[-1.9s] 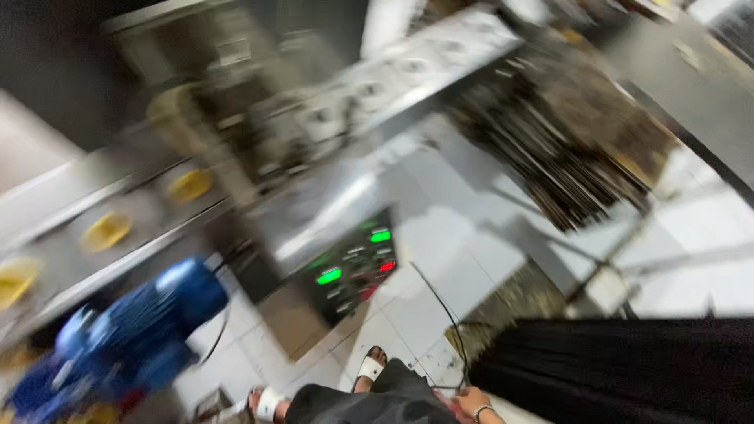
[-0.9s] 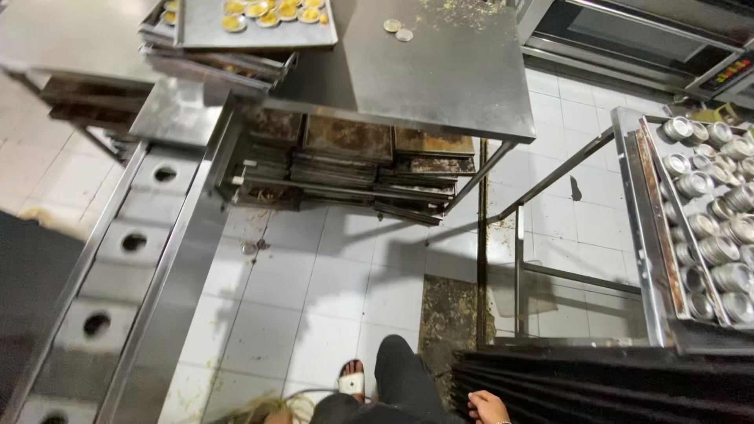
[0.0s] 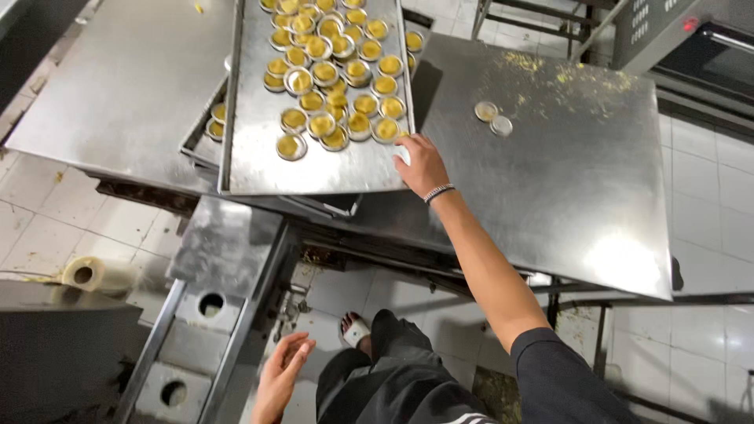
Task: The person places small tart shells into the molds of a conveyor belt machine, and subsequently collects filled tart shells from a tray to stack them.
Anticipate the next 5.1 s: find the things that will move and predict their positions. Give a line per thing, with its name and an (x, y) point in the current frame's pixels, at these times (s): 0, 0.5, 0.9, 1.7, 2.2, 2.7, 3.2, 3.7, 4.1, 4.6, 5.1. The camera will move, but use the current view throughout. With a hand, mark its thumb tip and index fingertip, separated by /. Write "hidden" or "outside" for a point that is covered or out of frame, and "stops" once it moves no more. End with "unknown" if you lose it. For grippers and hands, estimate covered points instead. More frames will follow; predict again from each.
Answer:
stack of dough-filled tart tins: (290, 147) (290, 147) (288, 143) (321, 122) (291, 118) (316, 133) (328, 155) (307, 104) (311, 120) (305, 97) (308, 115)
stack of dough-filled tart tins: (388, 130) (379, 141) (362, 105) (365, 101) (359, 110) (381, 109) (383, 93) (381, 74) (380, 89) (367, 61) (370, 27)
left hand: (305, 349)/(310, 342) (291, 175)/(289, 172) (299, 164)/(284, 136) (336, 143)/(325, 114) (307, 134)/(292, 111) (328, 150)/(317, 121) (342, 170)/(326, 143) (322, 121)/(310, 98) (325, 136)/(309, 107) (317, 115)/(305, 86) (319, 131)/(308, 109)
right hand: (396, 164)/(397, 151) (377, 163)/(380, 139) (375, 133)/(355, 111) (372, 130)/(354, 115) (373, 135)/(355, 132) (392, 141)/(378, 118) (389, 126)/(379, 102) (385, 94)/(376, 76) (389, 113)/(378, 89) (380, 84)/(369, 66) (378, 51)/(372, 26)

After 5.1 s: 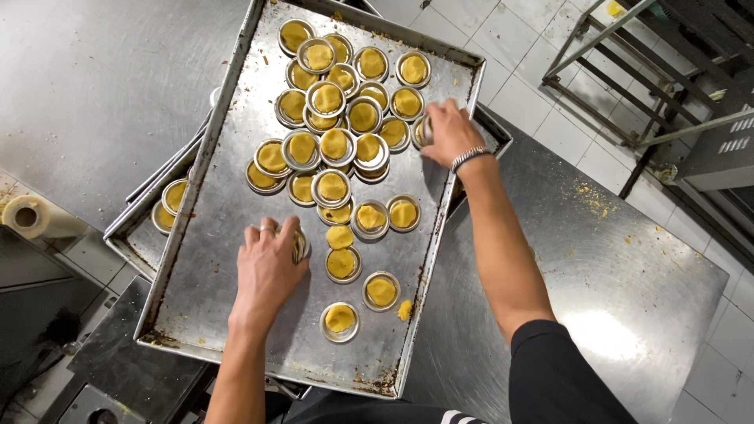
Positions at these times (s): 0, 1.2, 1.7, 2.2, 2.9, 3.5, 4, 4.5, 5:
stack of dough-filled tart tins: (295, 245) (303, 341) outside outside outside outside outside outside outside
stack of dough-filled tart tins: (424, 131) (373, 299) (339, 285) (293, 293) (158, 354) outside outside outside outside
left hand: (303, 268)/(298, 231) (327, 369)/(316, 326) outside outside outside outside outside outside outside
right hand: (424, 159)/(429, 122) (371, 326)/(369, 280) (330, 311)/(333, 269) (289, 324)/(299, 282) (150, 369)/(152, 330) outside outside outside outside

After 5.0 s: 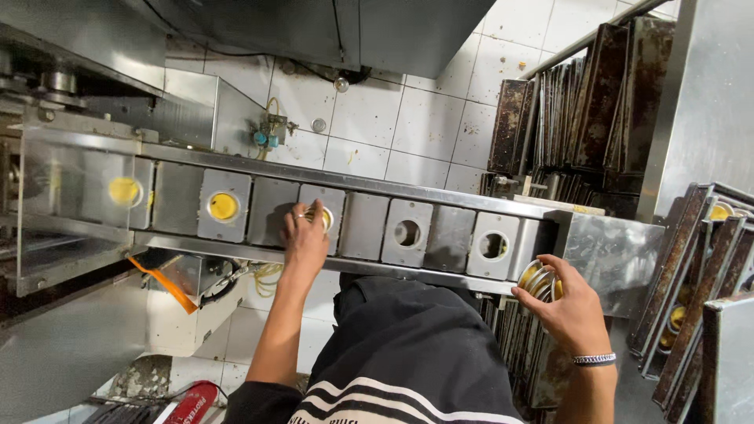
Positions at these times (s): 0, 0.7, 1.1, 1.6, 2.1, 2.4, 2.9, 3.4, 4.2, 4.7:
stack of dough-filled tart tins: (311, 218) (345, 223) (369, 222) (339, 228) (304, 221) (278, 215) (370, 224) (346, 226) stops
stack of dough-filled tart tins: (541, 281) (535, 291) (524, 286) (526, 293) (513, 284) (516, 289) (458, 242) (444, 240) (525, 256) (505, 251)
tart tin with yellow dough: hidden hidden hidden (415, 224) (346, 233) stops
tart tin with yellow dough: hidden hidden hidden hidden hidden hidden hidden (450, 242) (412, 241) (412, 241)
left hand: (327, 240)/(319, 208) (364, 239)/(356, 217) (403, 245)/(391, 215) (393, 245)/(388, 221) (314, 244)/(300, 213) (289, 240)/(269, 206) (368, 250)/(368, 217) (363, 244)/(358, 217) (365, 246)/(360, 218) (373, 241)/(365, 215)
right hand: (516, 297)/(540, 265) (509, 307)/(533, 274) (500, 304)/(521, 268) (503, 310)/(521, 275) (492, 305)/(510, 268) (496, 307)/(513, 271) (445, 263)/(465, 234) (433, 260)/(452, 228) (498, 262)/(536, 253) (478, 255)/(510, 237)

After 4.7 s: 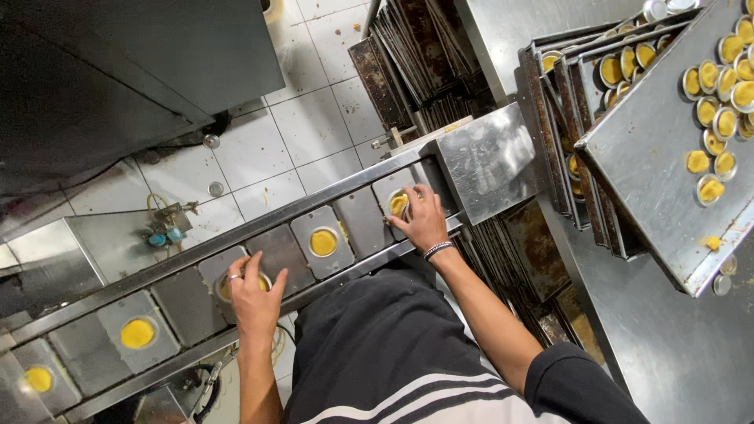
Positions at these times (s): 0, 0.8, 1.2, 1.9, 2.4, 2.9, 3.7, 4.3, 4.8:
stack of dough-filled tart tins: (409, 206) (467, 262) (519, 254) (453, 212) (408, 202) (409, 206) (384, 222) (361, 223) (390, 203)
tart tin with yellow dough: hidden hidden hidden (464, 201) (111, 336) stops
tart tin with yellow dough: hidden hidden hidden hidden hidden (396, 205) (158, 316) stops
tart tin with yellow dough: hidden hidden hidden hidden hidden hidden (320, 233) (251, 272) (251, 272)
left hand: (284, 278)/(260, 261) (439, 206)/(439, 179) (440, 197)/(433, 169) (376, 220)/(348, 205) (313, 241)/(300, 227) (395, 239)/(384, 212) (326, 257)/(315, 239) (340, 251)/(337, 234) (342, 252)/(320, 232)
right hand: (391, 223)/(405, 192) (478, 244)/(454, 240) (524, 238)/(503, 234) (442, 235)/(447, 200) (397, 229)/(407, 191) (388, 221)/(395, 202) (374, 242)/(375, 225) (362, 251)/(354, 213) (374, 230)/(384, 195)

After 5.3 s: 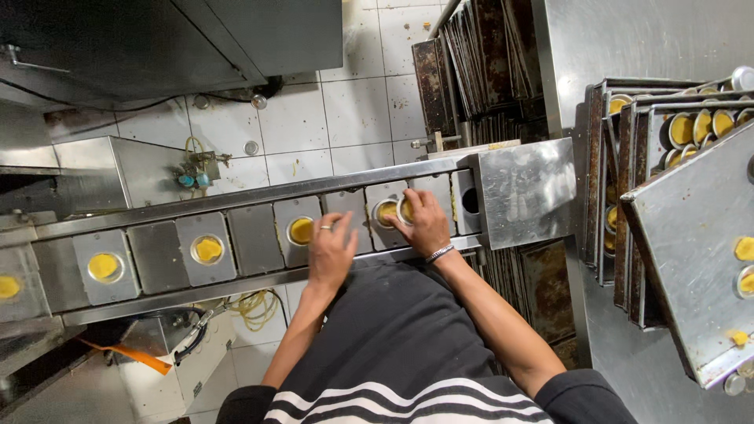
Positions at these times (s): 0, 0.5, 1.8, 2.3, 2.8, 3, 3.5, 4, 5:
stack of dough-filled tart tins: (408, 210) (439, 211) (448, 207) hidden hidden hidden hidden hidden hidden
tart tin with yellow dough: (386, 213) (359, 221) (278, 235) hidden hidden hidden hidden hidden hidden
left hand: (355, 239)/(351, 220) (363, 244)/(349, 216) (372, 231)/(376, 218) (411, 234)/(413, 211) unknown
right hand: (386, 223)/(404, 199) (422, 213)/(436, 199) (426, 219)/(450, 191) (474, 253)/(481, 227) outside outside outside outside outside

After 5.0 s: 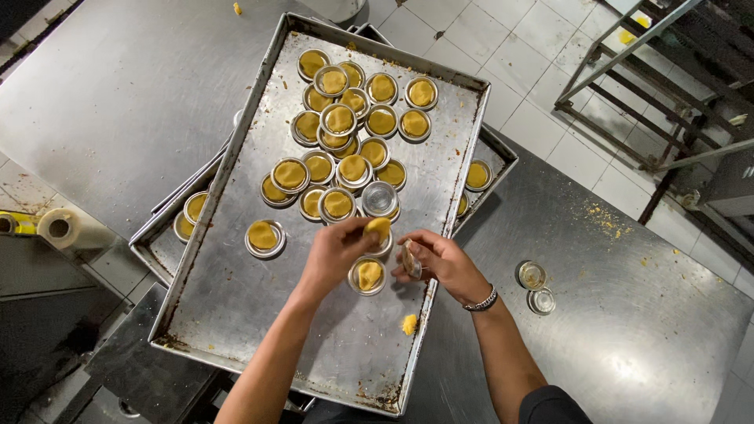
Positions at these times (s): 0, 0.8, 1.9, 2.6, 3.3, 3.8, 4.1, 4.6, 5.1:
stack of dough-filled tart tins: (265, 238) hidden (285, 203) (294, 172) (256, 192) (270, 240) (273, 215) (251, 254) (193, 385)
stack of dough-filled tart tins: (413, 124) (413, 117) (331, 119) (325, 85) (303, 63) (337, 74) (340, 88) (380, 88) (398, 113)
left hand: (383, 245)/(380, 226) (299, 216)/(259, 183) (288, 234)/(294, 193) (304, 186)/(300, 162) (282, 224)/(265, 191) (284, 262)/(281, 227) (286, 246)/(281, 207) (272, 278)/(267, 244) (197, 402)/(213, 347)
right hand: (412, 246)/(399, 248) (396, 137)/(416, 111) (359, 132)/(319, 114) (333, 116)/(316, 82) (320, 86)/(290, 59) (345, 96)/(326, 67) (336, 121)/(335, 88) (390, 107)/(366, 69) (407, 145)/(388, 108)

